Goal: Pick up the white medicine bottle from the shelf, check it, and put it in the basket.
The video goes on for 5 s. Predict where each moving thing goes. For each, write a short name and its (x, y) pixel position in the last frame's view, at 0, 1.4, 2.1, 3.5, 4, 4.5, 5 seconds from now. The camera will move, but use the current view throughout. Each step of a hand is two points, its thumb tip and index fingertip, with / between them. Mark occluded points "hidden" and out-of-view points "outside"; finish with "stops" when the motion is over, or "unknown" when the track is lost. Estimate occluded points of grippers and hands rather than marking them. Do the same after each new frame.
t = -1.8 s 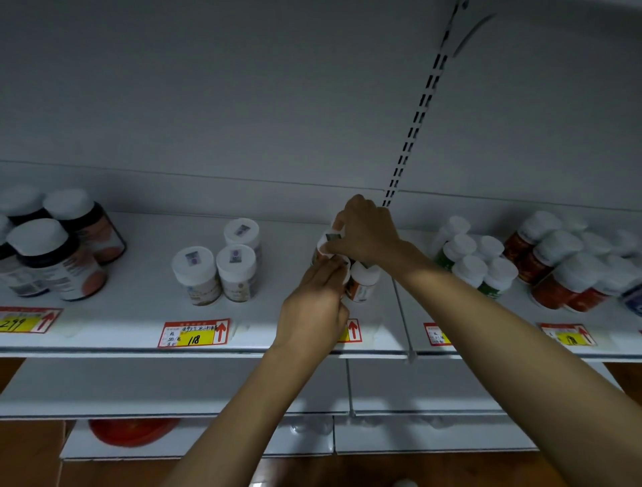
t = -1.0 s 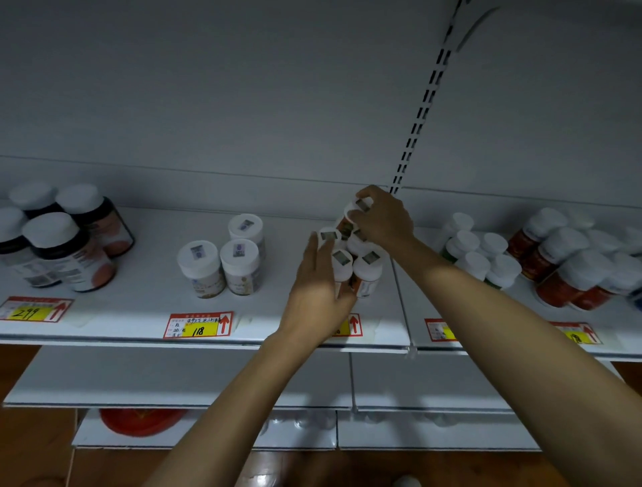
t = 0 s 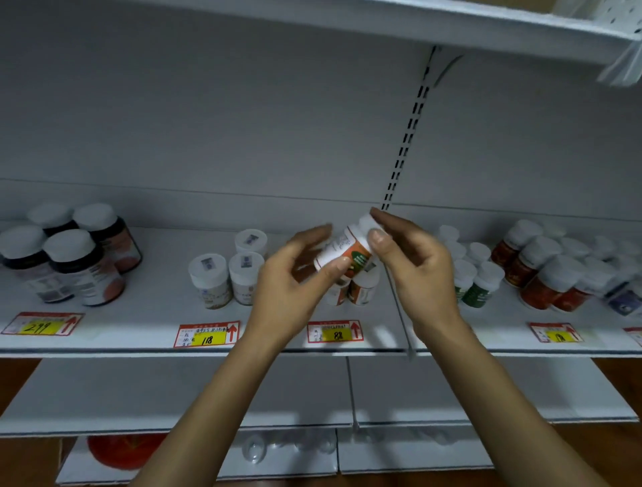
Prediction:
white medicine bottle with orange label: (347, 250) (332, 282) (315, 260) hidden hidden hidden outside
left hand: (350, 257)/(333, 221) (312, 274)/(360, 297) (328, 284)/(310, 264) unknown
right hand: (371, 231)/(373, 207) (356, 277)/(361, 249) (325, 291)/(336, 255) unknown

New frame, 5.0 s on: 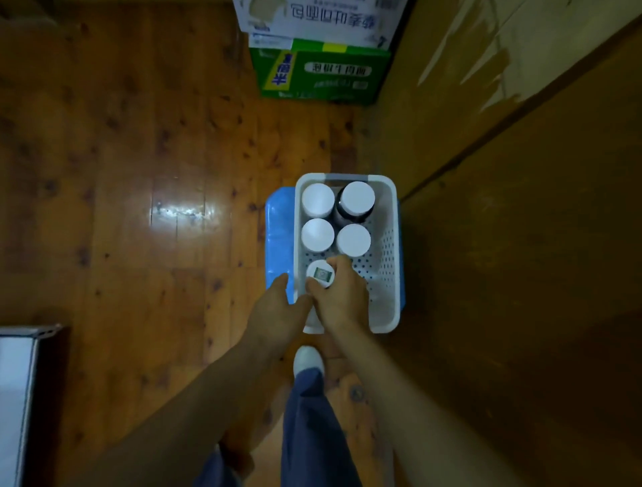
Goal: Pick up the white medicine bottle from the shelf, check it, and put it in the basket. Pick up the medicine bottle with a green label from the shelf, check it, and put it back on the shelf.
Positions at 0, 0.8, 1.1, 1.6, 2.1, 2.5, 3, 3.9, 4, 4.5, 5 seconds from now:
white medicine bottle with orange label: (321, 275) outside hidden hidden hidden hidden hidden hidden hidden hidden hidden
left hand: (307, 290)/(292, 275) (137, 419)/(22, 312) unknown
right hand: (308, 278)/(324, 266) (136, 402)/(76, 263) unknown

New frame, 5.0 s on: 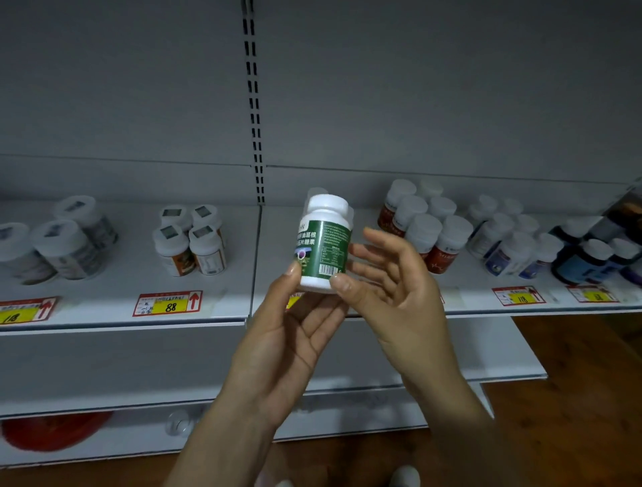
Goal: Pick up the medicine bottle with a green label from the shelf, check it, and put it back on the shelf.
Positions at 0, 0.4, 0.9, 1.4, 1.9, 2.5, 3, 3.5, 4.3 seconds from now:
medicine bottle with green label: (323, 244) (309, 230) (365, 236) (376, 256) (363, 252) (335, 253) (346, 258) (346, 248) (345, 242)
medicine bottle with green label: (312, 245) (312, 245) (312, 245) (312, 245) (312, 245) (312, 245) (312, 245) (312, 245) (298, 251)
left hand: (299, 267)/(326, 261) (323, 279)/(289, 255) (363, 293)/(349, 261) (344, 254)/(368, 265) (342, 241)/(366, 265) (338, 251)/(323, 247) (340, 246)/(328, 256) (330, 257)/(304, 237) (304, 259)/(309, 239)
right hand: (332, 283)/(359, 231) (312, 281)/(327, 236) (346, 274)/(362, 244) (403, 264)/(336, 278) (365, 274)/(330, 303) (361, 255)/(354, 245) (333, 287)/(347, 254) (331, 256)/(353, 244) (293, 292)/(319, 251)

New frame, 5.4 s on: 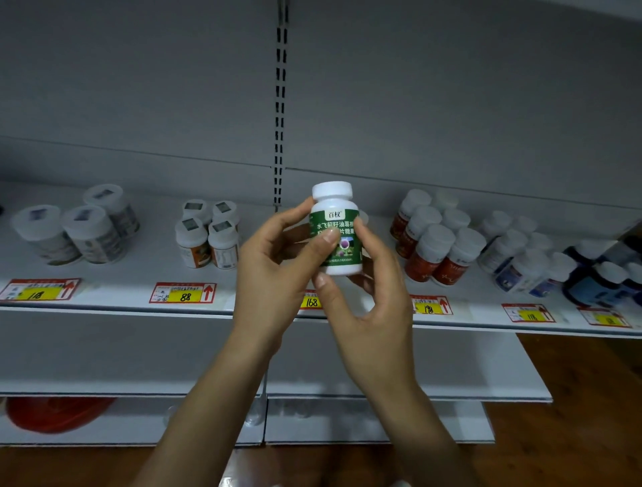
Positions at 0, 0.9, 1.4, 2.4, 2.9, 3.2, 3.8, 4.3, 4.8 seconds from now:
medicine bottle with green label: (336, 229) (365, 240) (357, 248) (339, 245) (350, 243) (348, 246) (332, 244) (331, 251) (331, 251)
medicine bottle with green label: (357, 222) (357, 222) (357, 222) (357, 222) (357, 222) (357, 222) (357, 222) (375, 184) (376, 168)
left hand: (332, 233)/(324, 198) (348, 244)/(339, 215) (379, 272)/(352, 230) (301, 227)/(310, 224) (334, 243)/(333, 226) (348, 251)/(339, 227) (344, 257)/(324, 239) (349, 229)/(315, 195) (359, 198)/(365, 201)
right hand: (319, 273)/(352, 219) (386, 258)/(349, 243) (338, 287)/(360, 236) (336, 267)/(359, 243) (372, 260)/(324, 276) (354, 266)/(319, 286) (356, 215)/(370, 196) (364, 189)/(375, 174) (399, 136)/(386, 152)

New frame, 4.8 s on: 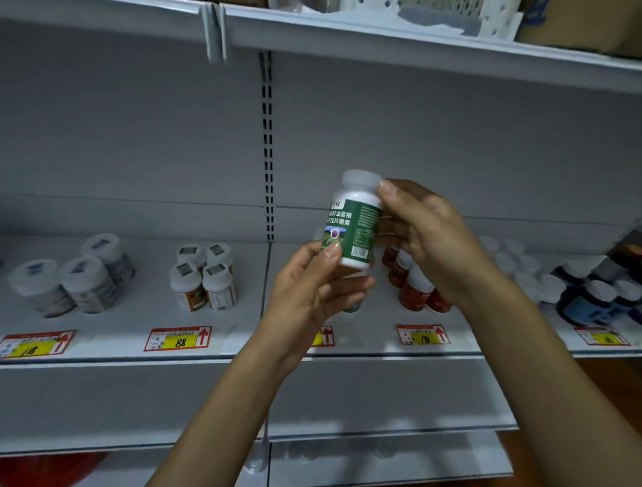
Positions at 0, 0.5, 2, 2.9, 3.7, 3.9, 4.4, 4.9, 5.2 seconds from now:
medicine bottle with green label: (353, 220) (342, 244) (371, 253) (366, 258) (358, 247) (354, 240) (359, 232) (350, 248) (348, 258)
left hand: (341, 245)/(349, 244) (316, 267)/(357, 264) (341, 285)/(356, 272) (339, 290)/(347, 276) (351, 283)/(331, 256) (344, 280)/(334, 247) (351, 287)/(330, 239) (323, 331)/(323, 293) (317, 333)/(321, 297)
right hand: (374, 187)/(364, 200) (355, 242)/(356, 200) (369, 290)/(376, 213) (368, 282)/(374, 210) (390, 236)/(381, 211) (386, 225)/(383, 208) (368, 221)/(383, 202) (347, 247)/(356, 230) (338, 254)/(349, 244)

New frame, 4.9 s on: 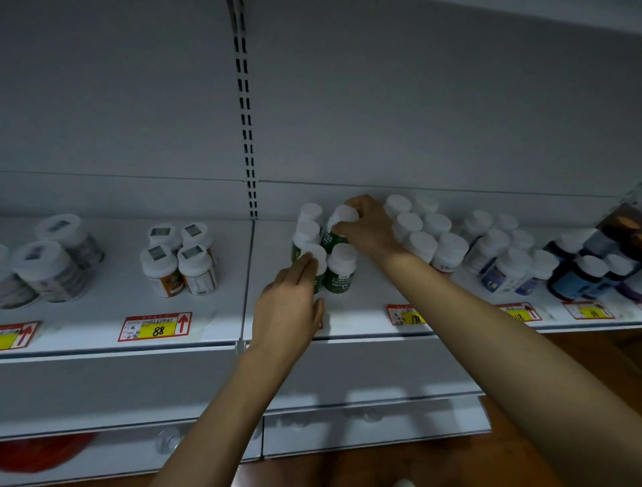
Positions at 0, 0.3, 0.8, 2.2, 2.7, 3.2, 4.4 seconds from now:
medicine bottle with green label: (305, 239) (305, 239) (303, 227) (375, 242) (371, 243) (370, 247) (353, 234)
left hand: (310, 314)/(310, 275) (304, 317)/(308, 279) (323, 286)/(315, 247) (347, 278)/(368, 271) (335, 270)/(372, 264) (328, 265)/(383, 274) (350, 282)/(312, 239)
right hand: (335, 225)/(345, 206) (326, 232)/(338, 221) (298, 212)/(308, 205) (366, 270)/(372, 192) (366, 294)/(377, 188) (394, 217)/(372, 201) (359, 261)/(359, 187)

